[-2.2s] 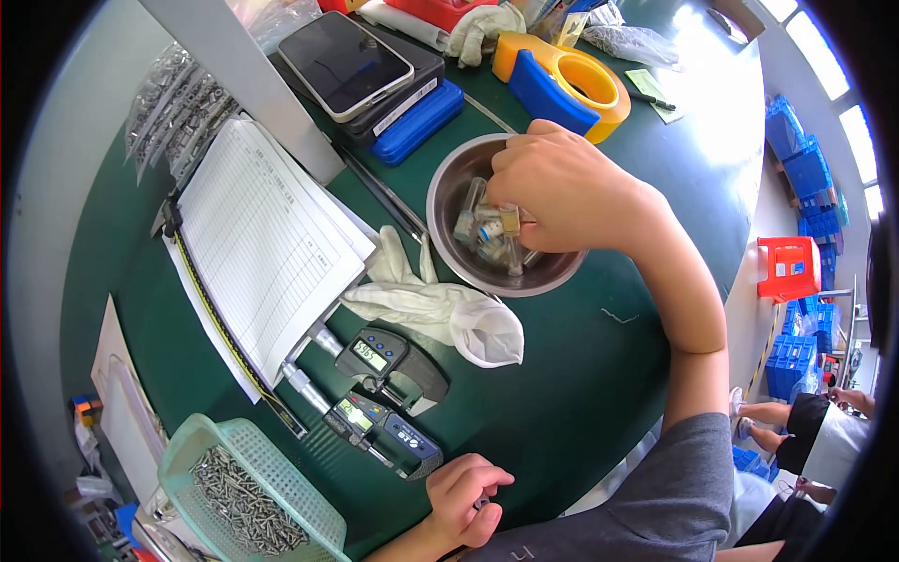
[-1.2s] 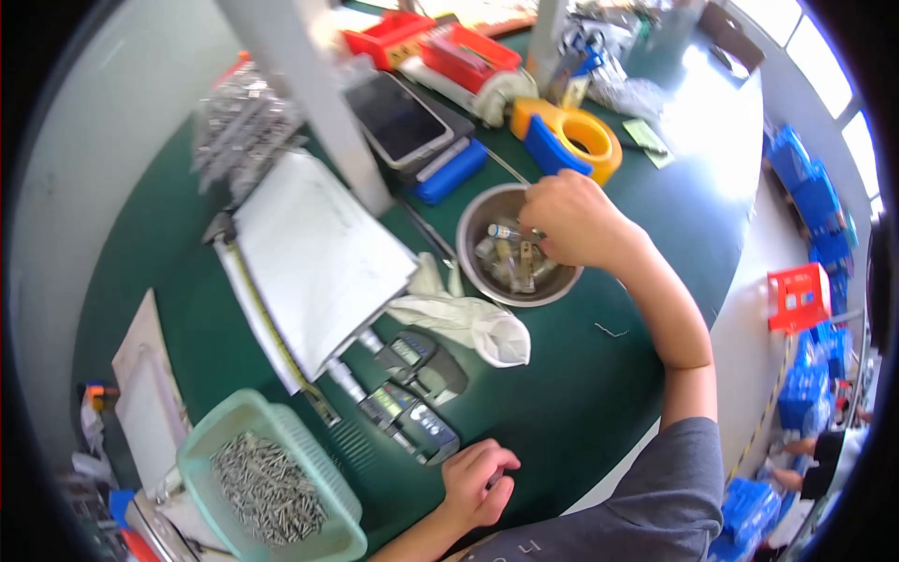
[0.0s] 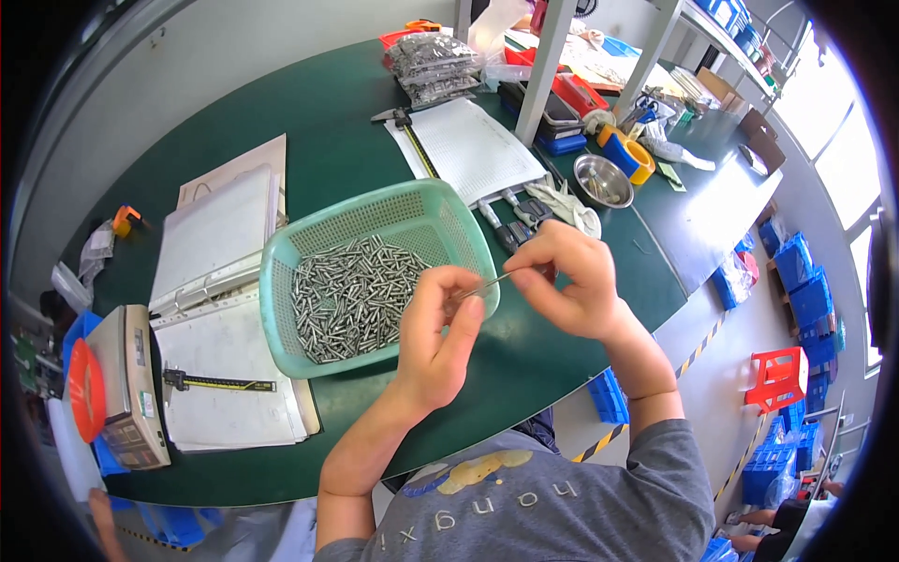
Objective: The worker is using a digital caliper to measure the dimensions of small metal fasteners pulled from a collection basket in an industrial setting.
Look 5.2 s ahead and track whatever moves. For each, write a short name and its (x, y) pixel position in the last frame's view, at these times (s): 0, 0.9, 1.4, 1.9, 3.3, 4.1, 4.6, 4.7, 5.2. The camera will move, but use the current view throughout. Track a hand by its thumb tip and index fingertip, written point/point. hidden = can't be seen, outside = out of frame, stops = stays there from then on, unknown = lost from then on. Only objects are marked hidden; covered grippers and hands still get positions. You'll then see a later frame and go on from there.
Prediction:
small clear plastic gauge tube: hidden hidden (496, 254) (467, 271) hidden hidden hidden hidden hidden
thin metal pin gauge: (493, 281) (480, 267) hidden hidden hidden hidden hidden hidden hidden
small metal fastener: (465, 295) (452, 282) (454, 281) (443, 281) hidden hidden hidden hidden hidden
left hand: (473, 299)/(469, 277) (453, 300)/(452, 281) (444, 293)/(457, 278) (452, 292)/(458, 279) (302, 420)/(309, 415) (289, 429)/(294, 427) (256, 458)/(248, 482) (255, 456)/(249, 482) (262, 428)/(252, 462)
right hand: (522, 271)/(521, 264) (502, 260)/(504, 249) (499, 263)/(510, 230) (484, 277)/(490, 247) (590, 167)/(596, 169) (600, 188)/(600, 187) (533, 327)/(522, 320) (528, 343)/(514, 342) (314, 504)/(303, 516)

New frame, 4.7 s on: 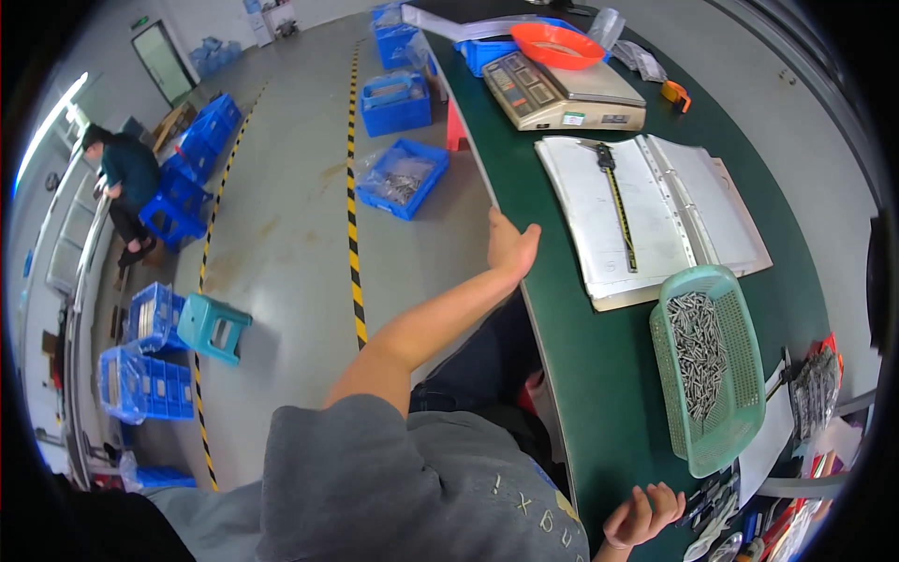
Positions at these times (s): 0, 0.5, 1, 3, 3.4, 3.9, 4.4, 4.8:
blue crate holding a clear bag of metal pins: (402, 177) (402, 177) (402, 177) (395, 246) (323, 270) (251, 387) (315, 513) outside
left hand: (532, 227)/(494, 210) (565, 242)/(520, 221) (434, 304)/(432, 307) (346, 306)/(356, 313) (287, 344)/(309, 347) (299, 465)/(314, 448) (425, 523)/(425, 512) (534, 552)/(538, 544)
right hand: (635, 504)/(643, 491) (538, 290)/(527, 274) (433, 219)/(432, 208) (418, 195)/(425, 208) (301, 177)/(314, 193) (169, 332)/(192, 345) (231, 530)/(252, 520) outside

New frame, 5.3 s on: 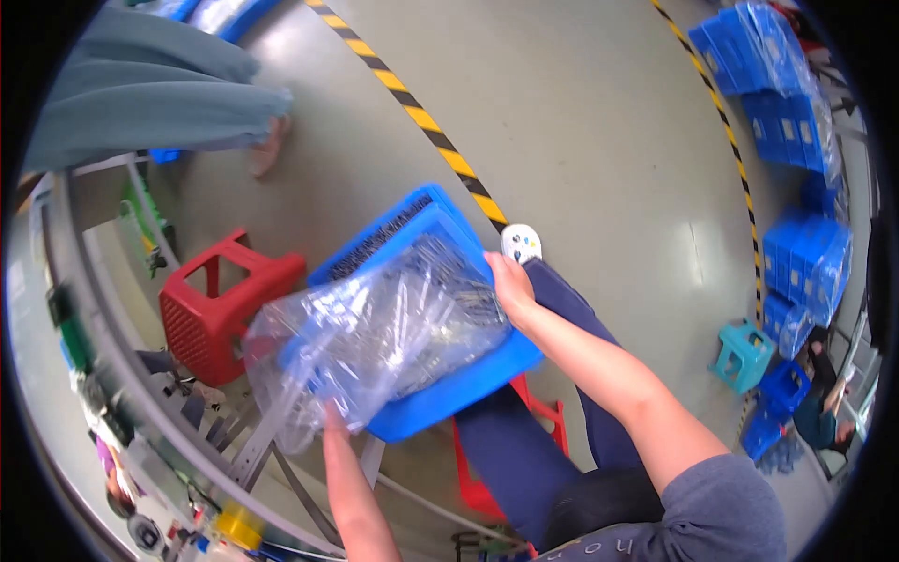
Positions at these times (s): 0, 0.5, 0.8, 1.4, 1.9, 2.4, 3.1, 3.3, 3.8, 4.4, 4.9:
blue crate holding a clear bag of metal pins: (410, 323) (403, 296) (403, 295) (407, 290) (398, 298) stops
left hand: (333, 392)/(337, 387) (308, 346)/(308, 344) (308, 342)/(306, 338) (310, 339)/(302, 332) (346, 316)/(344, 294) (414, 351)/(401, 348) (655, 373)/(660, 362) (667, 310)/(668, 304) (626, 483)/(627, 475) outside outside
right hand: (489, 254)/(487, 270) (470, 235)/(470, 259) (465, 233)/(467, 259) (472, 229)/(474, 252) (544, 284)/(556, 272) (621, 318)/(624, 295) (423, 91)/(422, 70) (431, 268)/(415, 254) (454, 539)/(434, 544) (473, 551)/(458, 559) (464, 553)/(449, 555)

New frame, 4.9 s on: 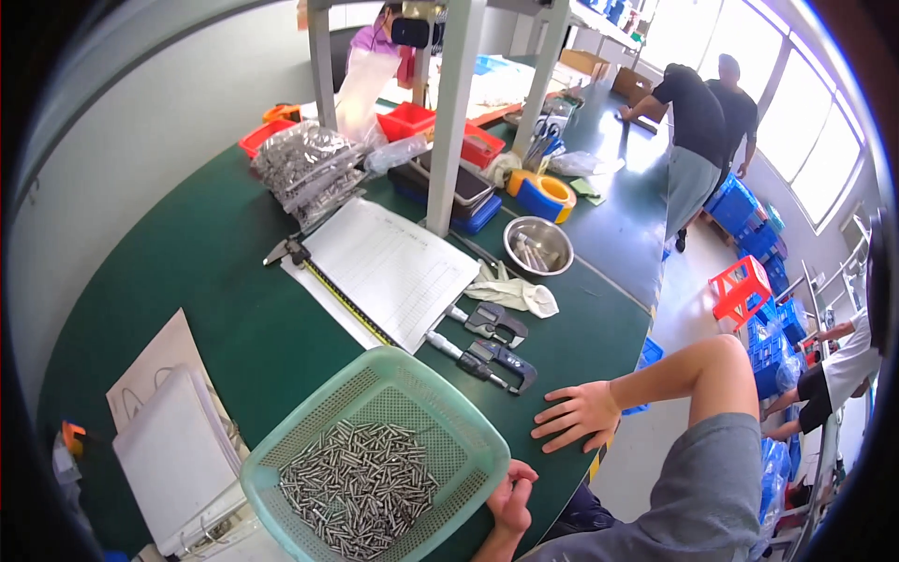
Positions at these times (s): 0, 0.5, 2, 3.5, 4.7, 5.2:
left hand: (525, 483)/(530, 475) (504, 473)/(505, 470) (549, 423)/(593, 433) (471, 514)/(490, 505) (471, 488)/(499, 468) (442, 494)/(470, 483)
right hand: (581, 450)/(540, 450) (557, 448)/(521, 440) (544, 431)/(540, 414) (551, 368)/(567, 370) outside outside

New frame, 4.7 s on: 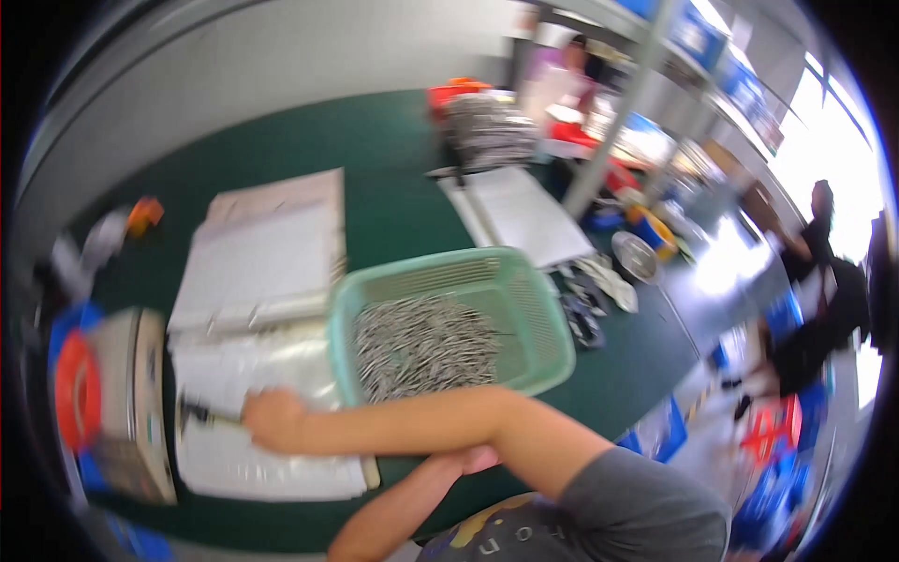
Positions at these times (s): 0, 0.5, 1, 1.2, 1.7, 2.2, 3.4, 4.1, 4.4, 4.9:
digital caliper with black and yellow scale: (232, 419) (361, 420) (600, 373) (576, 357) (520, 332) (524, 332) (548, 328) (546, 329) (565, 331) (551, 330)
left hand: (517, 409)/(542, 413) (489, 404)/(514, 411) (373, 393)/(418, 398) (401, 328)/(434, 329) (360, 319)/(382, 322) (356, 329)/(382, 330) (371, 376)/(358, 353) (394, 348)/(370, 324) (404, 347)/(373, 319) (394, 336)/(353, 317)
right hand: (267, 424)/(269, 410) (222, 432)/(229, 421) (540, 372)/(560, 357) (537, 361)/(552, 347) (446, 355)/(477, 325) (446, 359)/(468, 334) (458, 344)/(486, 325) (457, 347)/(484, 325) (453, 362)/(487, 325) (448, 352)/(476, 325)

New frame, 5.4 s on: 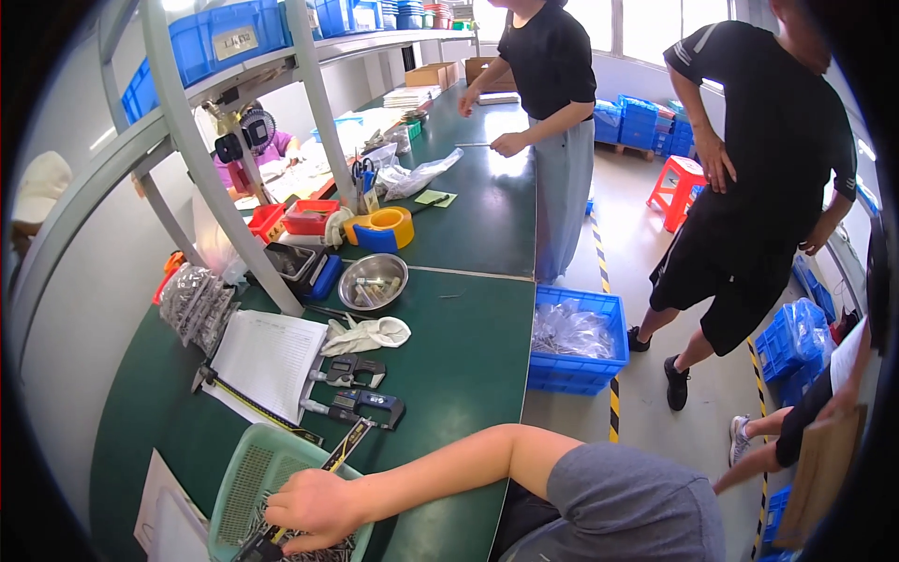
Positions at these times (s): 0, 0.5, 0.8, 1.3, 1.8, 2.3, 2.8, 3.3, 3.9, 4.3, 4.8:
digital caliper with black and yellow scale: (298, 503) (296, 507) (296, 511) (291, 510) (272, 466) (284, 315) (299, 305) (409, 312) (283, 344) (287, 458) (279, 488)
green plastic basket of metal fasteners: (284, 499) (284, 499) (284, 499) (284, 499) (284, 499) (295, 517) (282, 512) (270, 510) (296, 518) (311, 530) (311, 530)
left hand: outside outside outside outside/(238, 560) (263, 550)/(251, 540) outside outside outside outside outside (286, 560)/(275, 554)
right hand: (298, 549)/(287, 519) (294, 544)/(289, 516) (298, 543)/(287, 518) (304, 546)/(284, 511) (288, 481)/(271, 461) (286, 342)/(298, 316) (283, 318)/(300, 295) (291, 310)/(313, 302) (278, 362)/(287, 334) (283, 488)/(276, 453) (287, 510)/(299, 470)

